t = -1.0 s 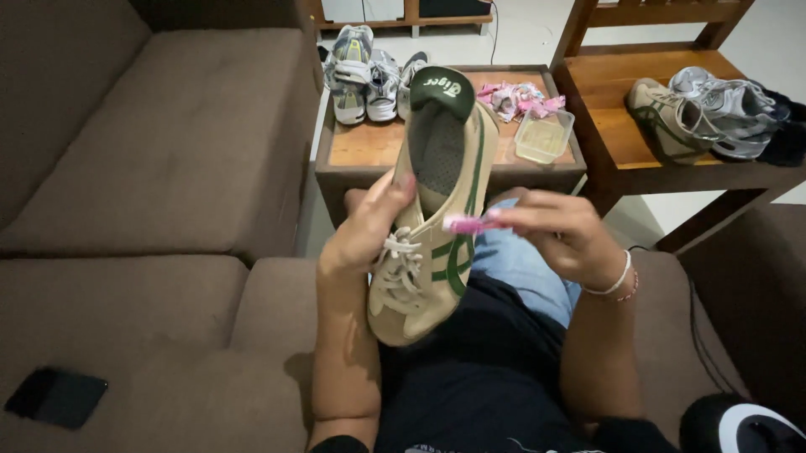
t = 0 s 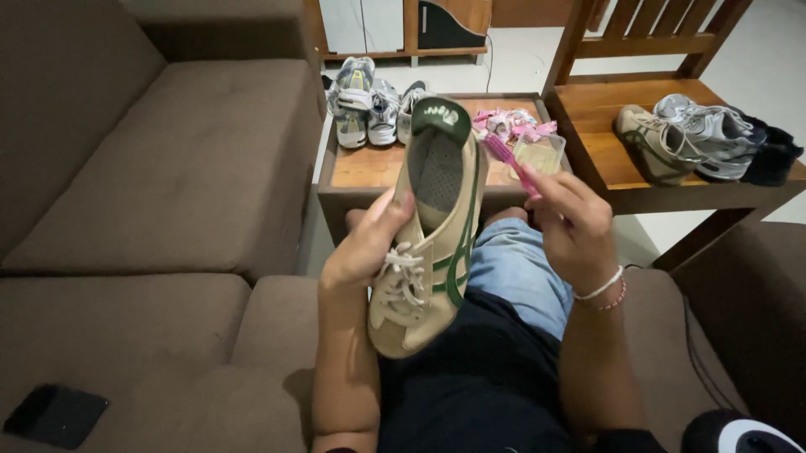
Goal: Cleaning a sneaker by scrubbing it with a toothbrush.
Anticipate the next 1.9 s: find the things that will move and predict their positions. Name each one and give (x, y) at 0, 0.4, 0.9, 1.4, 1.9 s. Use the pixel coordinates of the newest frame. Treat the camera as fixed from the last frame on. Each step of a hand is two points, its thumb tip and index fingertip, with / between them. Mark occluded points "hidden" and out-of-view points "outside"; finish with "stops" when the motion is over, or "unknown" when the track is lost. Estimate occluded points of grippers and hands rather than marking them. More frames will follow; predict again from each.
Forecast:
pink toothbrush: (519, 172) (504, 195) (491, 206) (455, 252) (478, 200)
left hand: (427, 188)/(442, 169) (408, 196)/(435, 174) (386, 193)/(413, 182) (395, 187)/(418, 174) (406, 182)/(423, 165)
right hand: (540, 191)/(523, 168) (516, 212)/(492, 202) (526, 215)/(501, 203) (497, 244)/(466, 247) (519, 211)/(489, 200)

